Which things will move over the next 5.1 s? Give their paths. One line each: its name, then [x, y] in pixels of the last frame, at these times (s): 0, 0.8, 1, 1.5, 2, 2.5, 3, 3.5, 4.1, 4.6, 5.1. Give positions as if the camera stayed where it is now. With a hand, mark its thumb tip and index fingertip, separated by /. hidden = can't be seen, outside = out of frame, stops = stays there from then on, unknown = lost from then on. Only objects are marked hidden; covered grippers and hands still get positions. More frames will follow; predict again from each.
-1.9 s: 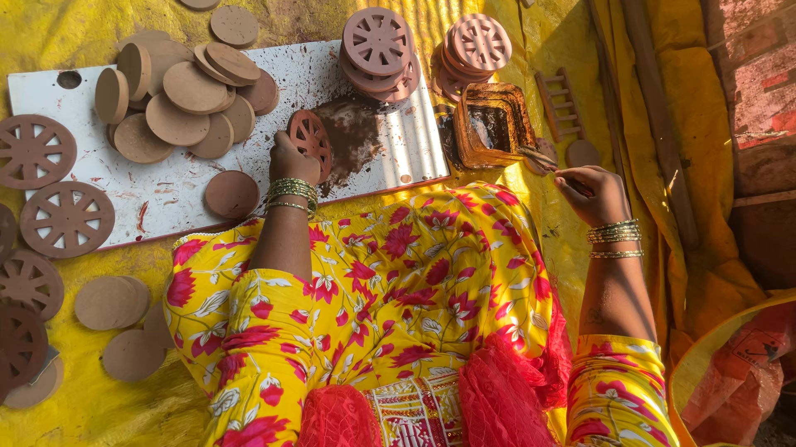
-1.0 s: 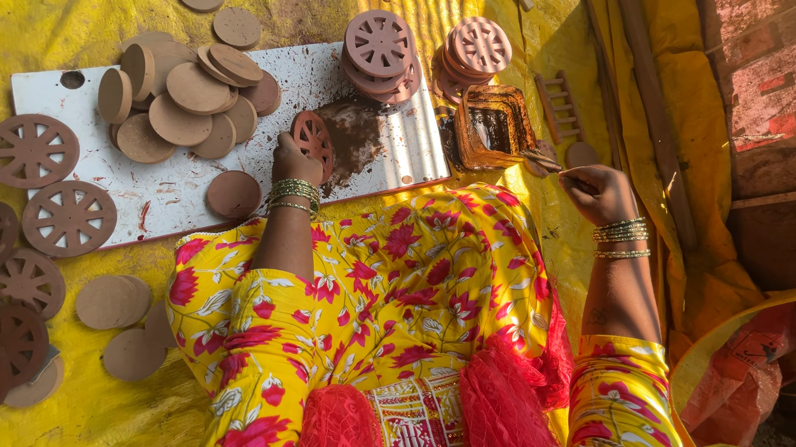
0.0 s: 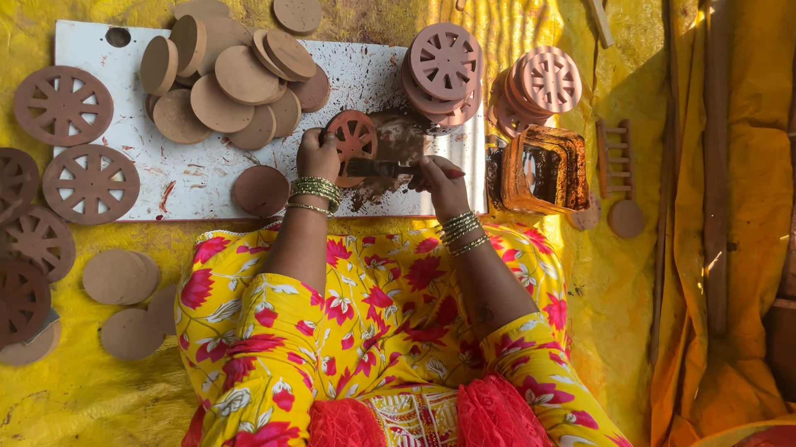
reddish-brown spoked toy wheel: [352, 145] [354, 152] [357, 154] [360, 158] [364, 160] [366, 162] [363, 155] [356, 177] [351, 158] stops
paintbrush with red handle: [398, 170] [382, 187] [383, 182] [380, 193] [382, 184] [389, 180] [397, 157] [389, 178] [396, 159] [378, 161] [388, 155]
left hand: [332, 127]/[328, 130] [332, 144]/[323, 143] [334, 148]/[324, 149] [336, 150]/[326, 150] [338, 144]/[337, 145] [344, 140]/[346, 152] [344, 154]/[341, 147] [343, 156]/[342, 159] [344, 151]/[339, 145] [350, 150]/[335, 141] [355, 151]/[336, 144]
right hand: [426, 156]/[414, 161] [389, 190]/[388, 188] [390, 190]/[387, 185] [385, 194]/[385, 193] [386, 189]/[386, 188] [397, 183]/[393, 181] [404, 172]/[404, 164] [396, 187]/[392, 180] [409, 164]/[402, 159] [385, 174]/[382, 164] [395, 164]/[391, 157]

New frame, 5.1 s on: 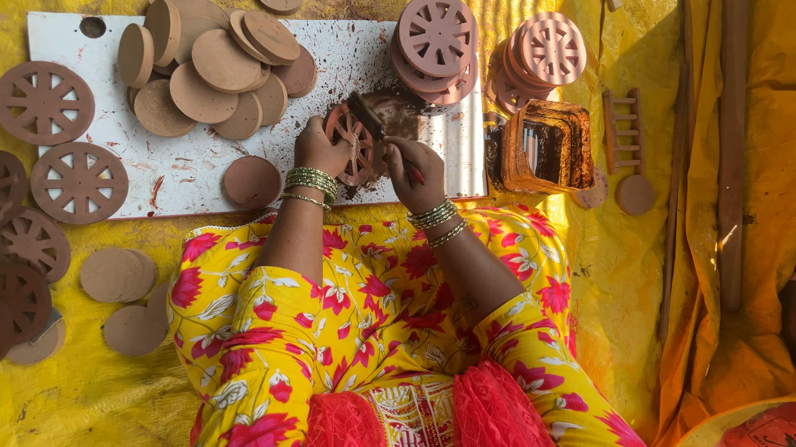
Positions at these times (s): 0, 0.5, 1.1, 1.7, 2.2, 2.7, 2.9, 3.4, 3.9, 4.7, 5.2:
reddish-brown spoked toy wheel: [352, 144] [353, 146] [354, 162] [359, 163] [357, 146] [349, 136] [352, 134] [359, 131] [360, 130] [356, 134] [350, 137]
paintbrush with red handle: [383, 138] [383, 138] [381, 153] [386, 153] [391, 139] [398, 133] [405, 135] [403, 139] [399, 141] [389, 141] [390, 139]
left hand: [351, 135]/[331, 128] [339, 133]/[320, 125] [334, 142]/[336, 141] [343, 134]/[348, 131] [337, 124]/[332, 114] [339, 125]/[327, 110] [343, 126]/[330, 108] [352, 127]/[344, 108] [357, 129]/[346, 111] [345, 122]/[336, 100] [336, 124]/[327, 104]
right hand: [390, 147]/[386, 140] [389, 149]/[390, 138] [387, 162]/[387, 155] [393, 160]/[395, 155] [401, 146]/[400, 146] [408, 133]/[400, 132] [418, 133]/[408, 135] [414, 139]/[408, 140] [406, 143]/[403, 141] [396, 161]/[390, 150] [398, 151]/[395, 142]

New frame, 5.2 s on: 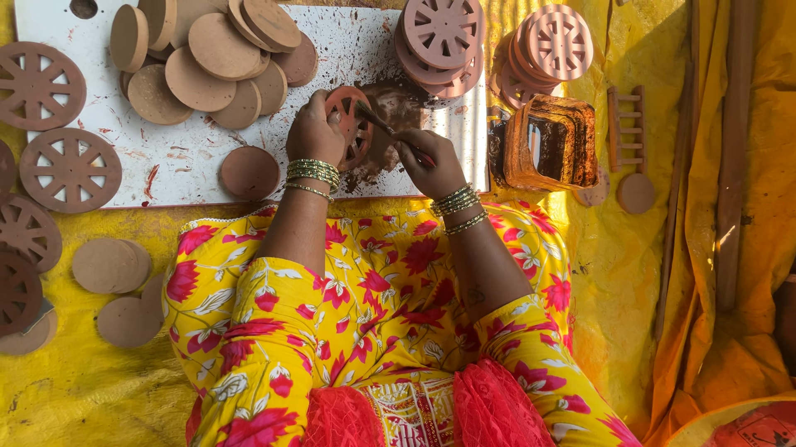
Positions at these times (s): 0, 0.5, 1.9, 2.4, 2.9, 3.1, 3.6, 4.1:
paintbrush with red handle: [391, 132] [394, 126] [402, 129] [412, 131] [420, 129] [421, 132] [401, 140] [396, 140]
left hand: [336, 114]/[326, 94] [334, 115]/[324, 101] [326, 113]/[318, 100] [342, 119]/[340, 101] [355, 125]/[355, 107] [348, 119]/[348, 99] [343, 117]/[348, 94] [345, 120]/[352, 91]
right hand: [399, 144]/[396, 135] [403, 136]/[400, 127] [418, 129]/[407, 128] [433, 124]/[419, 128] [439, 120]/[426, 127] [438, 121]/[426, 130] [416, 141]/[409, 142] [410, 142]/[402, 143]

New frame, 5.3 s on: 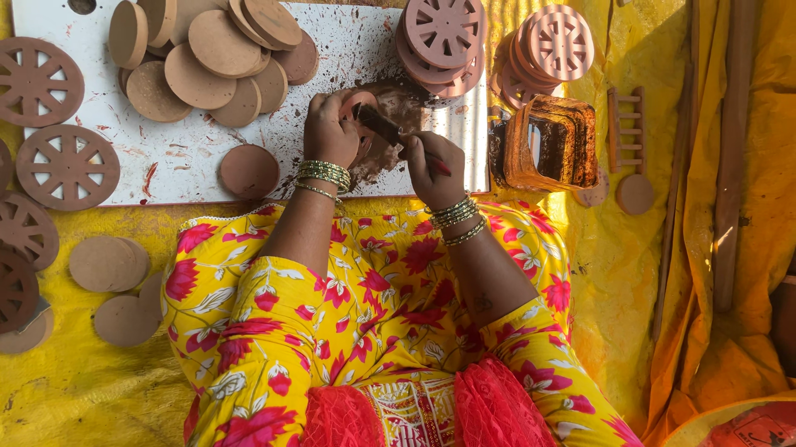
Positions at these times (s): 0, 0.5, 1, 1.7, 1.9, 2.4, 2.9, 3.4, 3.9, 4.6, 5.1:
reddish-brown spoked toy wheel: [358, 124] [362, 125] [343, 112] [349, 113] [345, 113] [341, 118] [342, 121] [339, 138] [336, 123] [331, 127] [333, 138]
paintbrush with red handle: [399, 138] [410, 127] [398, 134] [399, 133] [402, 130] [405, 127] [398, 129] [388, 136] [394, 131] [414, 132] [382, 141]
left hand: [345, 117]/[350, 90] [345, 118]/[352, 91] [333, 113]/[329, 96] [338, 115]/[347, 103] [335, 114]/[344, 100] [326, 114]/[334, 95] [326, 114]/[332, 98] [320, 113]/[311, 110] [326, 108]/[305, 80] [313, 92]/[311, 90] [308, 99]/[309, 109]
right hand: [411, 137]/[403, 139] [434, 120]/[418, 124] [415, 127]/[402, 132] [412, 125]/[401, 131] [418, 126]/[406, 131] [419, 123]/[407, 125] [414, 127]/[404, 128] [391, 147]/[391, 136] [400, 131]/[402, 131] [422, 130]/[425, 136] [387, 150]/[388, 145]

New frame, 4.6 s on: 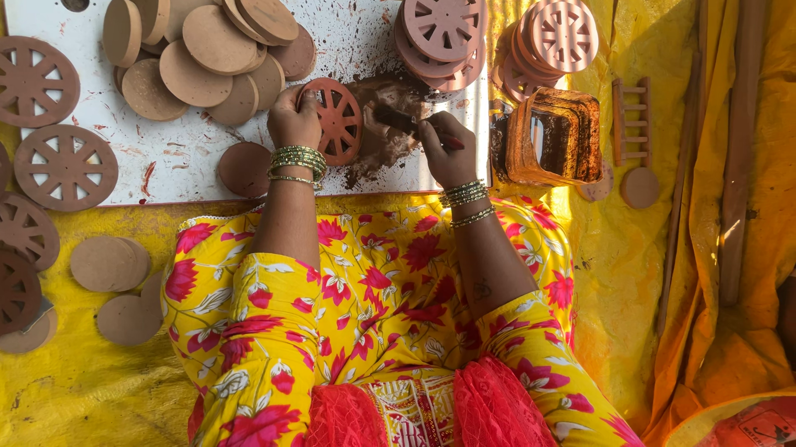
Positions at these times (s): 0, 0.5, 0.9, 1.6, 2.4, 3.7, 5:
reddish-brown spoked toy wheel: [331, 122] [333, 133] [340, 137] [341, 141] [340, 142] [347, 146] [345, 111]
paintbrush with red handle: [414, 127] [382, 136] [380, 139] [383, 140] [390, 139] [380, 138] [408, 122]
left hand: [311, 87]/[309, 84] [307, 94]/[308, 104] [310, 105]/[313, 115] [313, 109]/[310, 119] [313, 111]/[309, 119] [325, 111]/[317, 118] [338, 111]/[339, 97]
right hand: [422, 124]/[425, 130] [387, 145]/[388, 140] [382, 143]/[387, 141] [389, 137]/[393, 144] [392, 132]/[399, 144] [377, 142]/[383, 141] [428, 116]/[414, 117]

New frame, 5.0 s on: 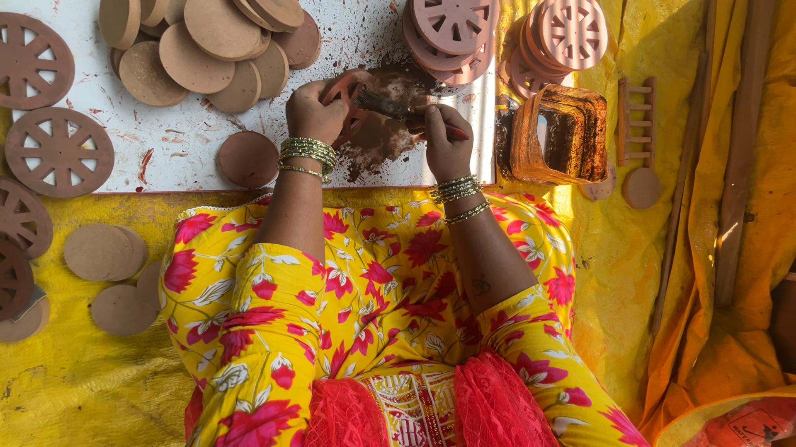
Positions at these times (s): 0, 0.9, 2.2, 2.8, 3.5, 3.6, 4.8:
paintbrush with red handle: [412, 115] [410, 121] [398, 127] [402, 125] [401, 126] [397, 124] [390, 125]
left hand: [340, 101]/[342, 87] [347, 108]/[350, 92] [340, 108]/[357, 89] [339, 107]/[352, 87] [339, 108]/[349, 88] [335, 106]/[349, 86] [319, 98]/[329, 79]
right hand: [431, 109]/[418, 110] [427, 111]/[415, 118] [400, 122]/[392, 125] [407, 119]/[401, 123] [402, 124]/[397, 124] [400, 125]/[395, 125] [402, 121]/[389, 123]

